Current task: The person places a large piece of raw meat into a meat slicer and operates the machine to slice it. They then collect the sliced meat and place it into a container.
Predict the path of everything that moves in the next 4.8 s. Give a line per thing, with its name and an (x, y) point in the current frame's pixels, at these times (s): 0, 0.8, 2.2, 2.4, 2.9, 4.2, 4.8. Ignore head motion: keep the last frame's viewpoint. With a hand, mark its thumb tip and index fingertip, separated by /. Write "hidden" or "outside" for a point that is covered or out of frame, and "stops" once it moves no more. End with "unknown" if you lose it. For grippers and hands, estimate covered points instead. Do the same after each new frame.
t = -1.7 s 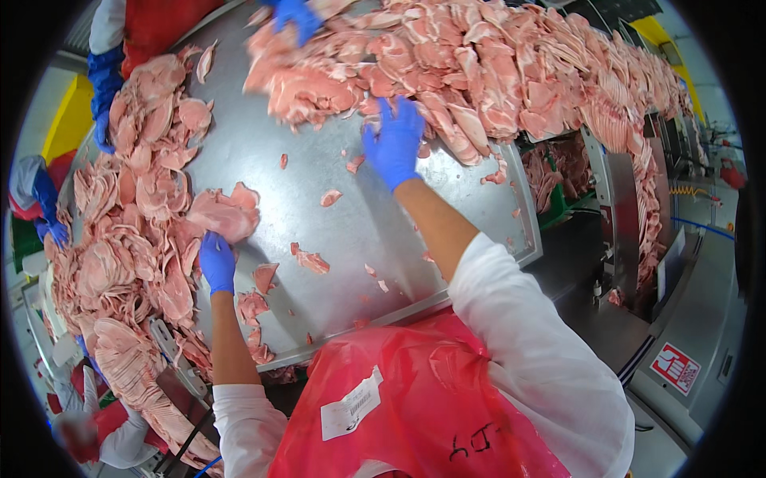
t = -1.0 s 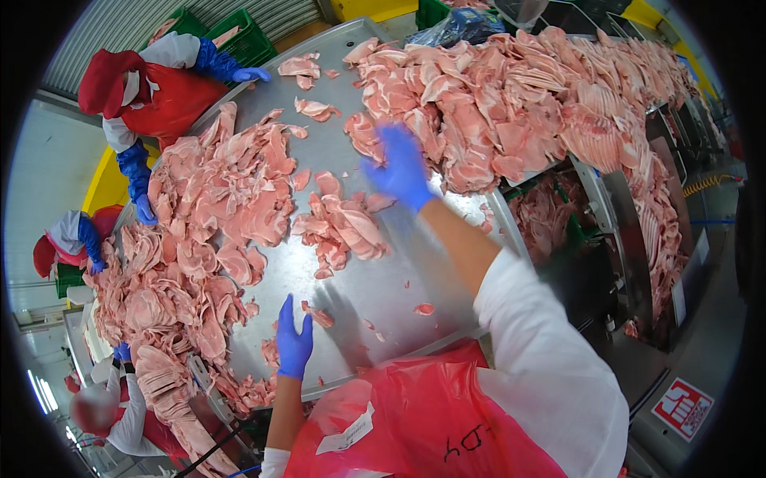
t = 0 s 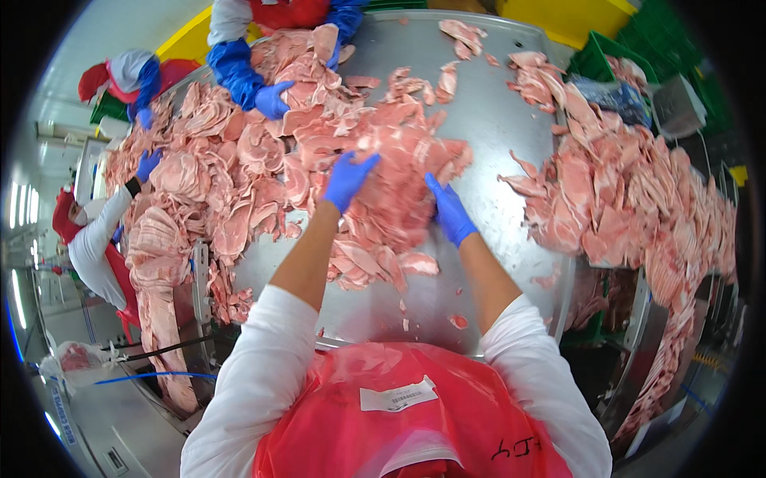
small heap of meat slices: (371, 257) (371, 257) (371, 257) (350, 247) (265, 200) hidden hidden
thick bundle of meat slices: hidden hidden hidden hidden hidden (593, 196) (471, 218)
left hand: (376, 161)/(359, 154) (350, 191)/(348, 188) (168, 188)/(151, 191) (335, 287)/(297, 249) (299, 243)/(269, 224) (454, 177)/(428, 135) (376, 208)/(338, 186)
right hand: (431, 178)/(431, 175) (405, 175)/(429, 169) (198, 191)/(201, 184) (365, 238)/(374, 209) (271, 222)/(284, 189) (609, 180)/(631, 170) (492, 199)/(511, 199)

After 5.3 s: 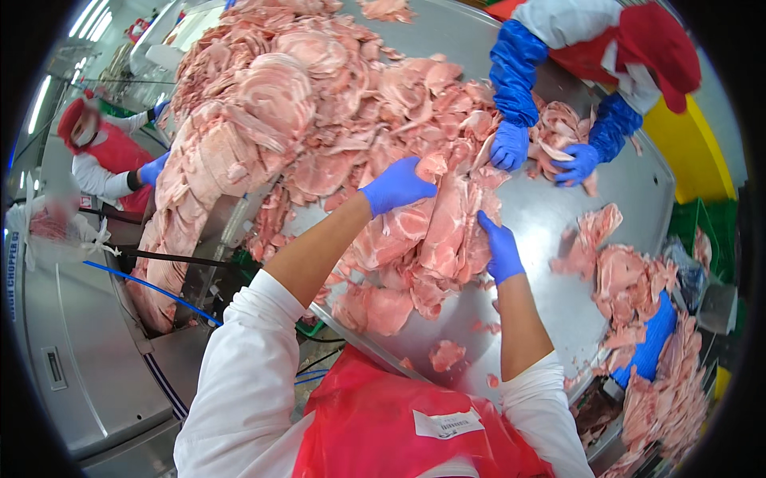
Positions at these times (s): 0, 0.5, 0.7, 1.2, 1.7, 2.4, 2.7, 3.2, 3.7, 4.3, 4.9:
thick bundle of meat slices: (437, 221) (289, 56) (288, 65) hidden hidden hidden hidden hidden hidden hidden hidden
loose meat slices: (377, 305) (377, 305) (377, 305) (397, 265) (368, 205) hidden hidden hidden hidden hidden hidden
raw meat slice: hidden hidden hidden (619, 332) (619, 332) (584, 294) (519, 249) stops
small raw meat slice: hidden hidden hidden (628, 278) (628, 278) (628, 278) (624, 268) (609, 276) (649, 270) hidden hidden
left hand: (434, 191)/(430, 168) (267, 10)/(271, 10) (250, 27)/(231, 19) (384, 307)/(351, 260) (339, 215)/(311, 189) (428, 248)/(436, 227) (434, 286)/(437, 257) (441, 296)/(440, 262) (434, 291)/(432, 257) (439, 285)/(441, 253) (436, 276)/(439, 247)
right hand: (482, 214)/(475, 215) outside/(334, 9) (323, 41)/(328, 37) (416, 245)/(460, 231) (409, 236)/(444, 212) (566, 294)/(579, 280) (629, 265)/(630, 267) (600, 270)/(605, 276) (653, 265)/(652, 258) (553, 311)/(560, 301) (629, 358)/(647, 356)

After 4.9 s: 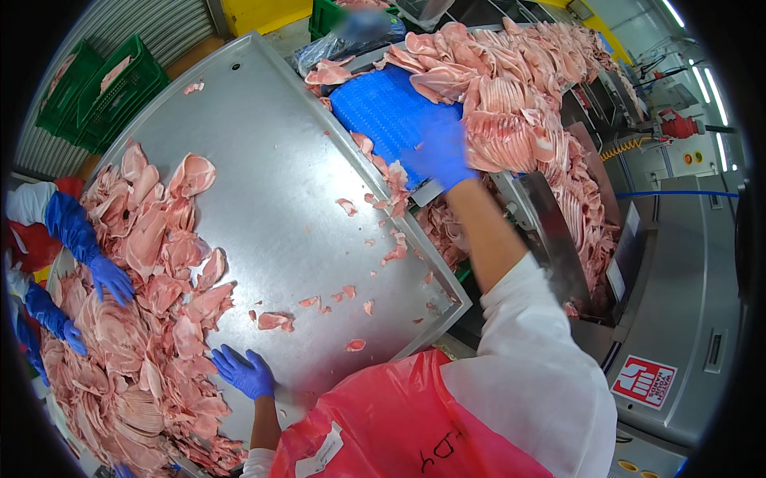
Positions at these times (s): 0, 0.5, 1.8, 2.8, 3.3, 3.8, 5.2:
flat bunch of meat slices: (493, 141) (471, 137) (237, 238) stops
bunch of round meat slices: hidden hidden (502, 116) (437, 133) (299, 207) (307, 209) (307, 209)
fanned stack of meat slices: hidden hidden hidden (513, 106) (513, 106) (488, 105) (501, 111)
right hand: (410, 152)/(421, 123) (488, 163)/(487, 119) (465, 124)/(491, 104) (403, 119)/(412, 112) (314, 207)/(321, 165) (493, 77)/(505, 78) (501, 75)/(510, 76)

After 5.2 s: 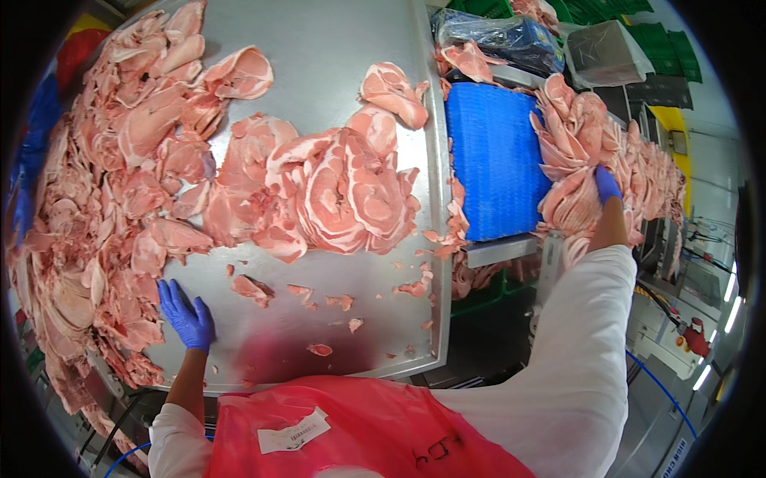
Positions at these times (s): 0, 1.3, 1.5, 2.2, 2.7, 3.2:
fanned stack of meat slices: (577, 197) (484, 261) (464, 244) (249, 322) (249, 329) (249, 340)
bunch of folded meat slices: (572, 125) (492, 119) (473, 100) (394, 117) (303, 125) (265, 168)
few overlapping meat slices: hidden hidden hidden (524, 435) (524, 435) (397, 172)
left hand: (196, 299)/(172, 281) (196, 282)/(170, 266) (199, 282)/(173, 266) (192, 327)/(181, 314) (202, 332)/(210, 322) (213, 352)/(223, 339)
right hand: (598, 166)/(603, 171) (530, 225)/(544, 209) (482, 182)/(496, 173) (440, 97)/(456, 70) (257, 163)/(281, 120) (396, 131)/(431, 114)

